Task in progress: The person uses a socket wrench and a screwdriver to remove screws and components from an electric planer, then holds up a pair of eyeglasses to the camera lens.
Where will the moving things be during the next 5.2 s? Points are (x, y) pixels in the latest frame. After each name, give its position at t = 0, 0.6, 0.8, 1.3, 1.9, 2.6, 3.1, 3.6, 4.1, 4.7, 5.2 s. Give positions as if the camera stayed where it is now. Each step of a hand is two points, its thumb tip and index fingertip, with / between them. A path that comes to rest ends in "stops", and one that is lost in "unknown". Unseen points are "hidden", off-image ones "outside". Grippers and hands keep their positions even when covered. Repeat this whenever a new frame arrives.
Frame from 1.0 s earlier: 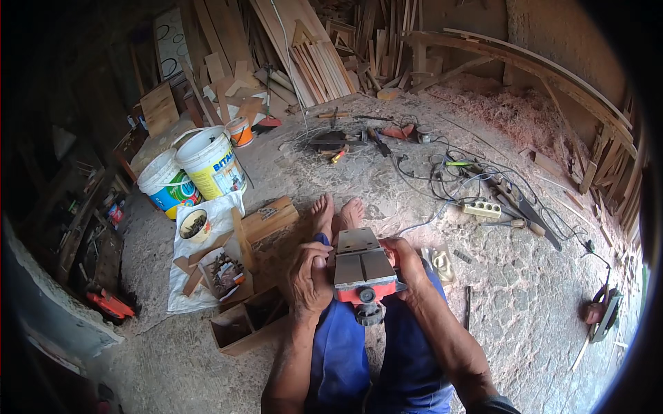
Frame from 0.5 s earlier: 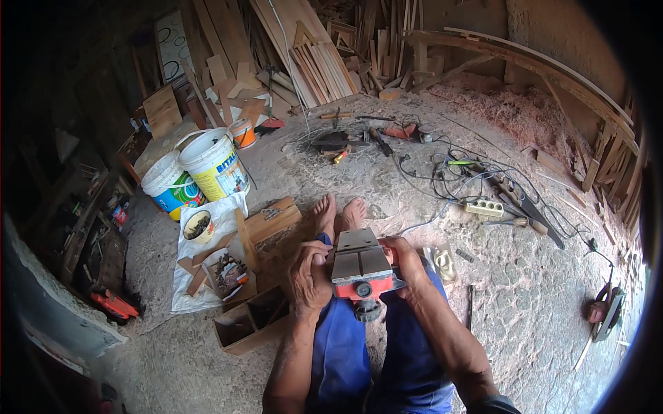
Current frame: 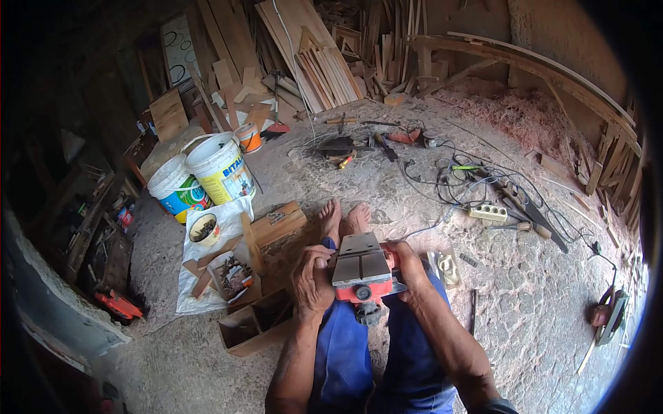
red electric planer with metal sole: (363, 271) (358, 273) (373, 265) (370, 274) (371, 285) (360, 288) (361, 294) (369, 286) stops
small metal blade clamp plate: (468, 260) (468, 260) (468, 260) (468, 260) (468, 260) (465, 262) (464, 263) (441, 244) (395, 294) (382, 302) (379, 301)
left hand: (320, 255)/(327, 259) (316, 261)/(322, 261) (330, 274)/(331, 252) (347, 276)/(341, 258) (351, 290)/(348, 277) (333, 291)/(342, 289) (336, 296)/(338, 291) (347, 289)/(342, 281) (348, 296)/(348, 288) (353, 300)/(348, 288) (365, 306)/(349, 289)
right hand: (390, 246)/(378, 247) (390, 242)/(380, 240) (402, 228)/(390, 219) (398, 250)/(390, 241) (392, 263)/(388, 256) (462, 247)/(459, 245) (471, 266)/(471, 263) (440, 242)/(442, 234) (406, 280)/(408, 278) (395, 291)/(399, 294) (393, 295)/(392, 295)

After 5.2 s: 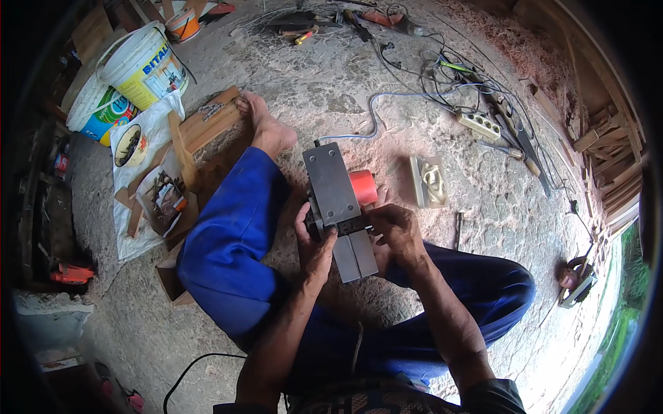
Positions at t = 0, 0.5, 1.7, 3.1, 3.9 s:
red electric planer with metal sole: (340, 209) (339, 210) (319, 212) (339, 201) (339, 205)
left hand: (333, 230)/(310, 205) (331, 231)/(309, 207) (308, 234)/(291, 210) (333, 219)/(308, 200) (336, 220)/(307, 200)
right hand: (371, 218)/(368, 215) (364, 222)/(363, 217) (376, 173)/(373, 164) (349, 215)/(348, 213) (361, 204)/(356, 201)

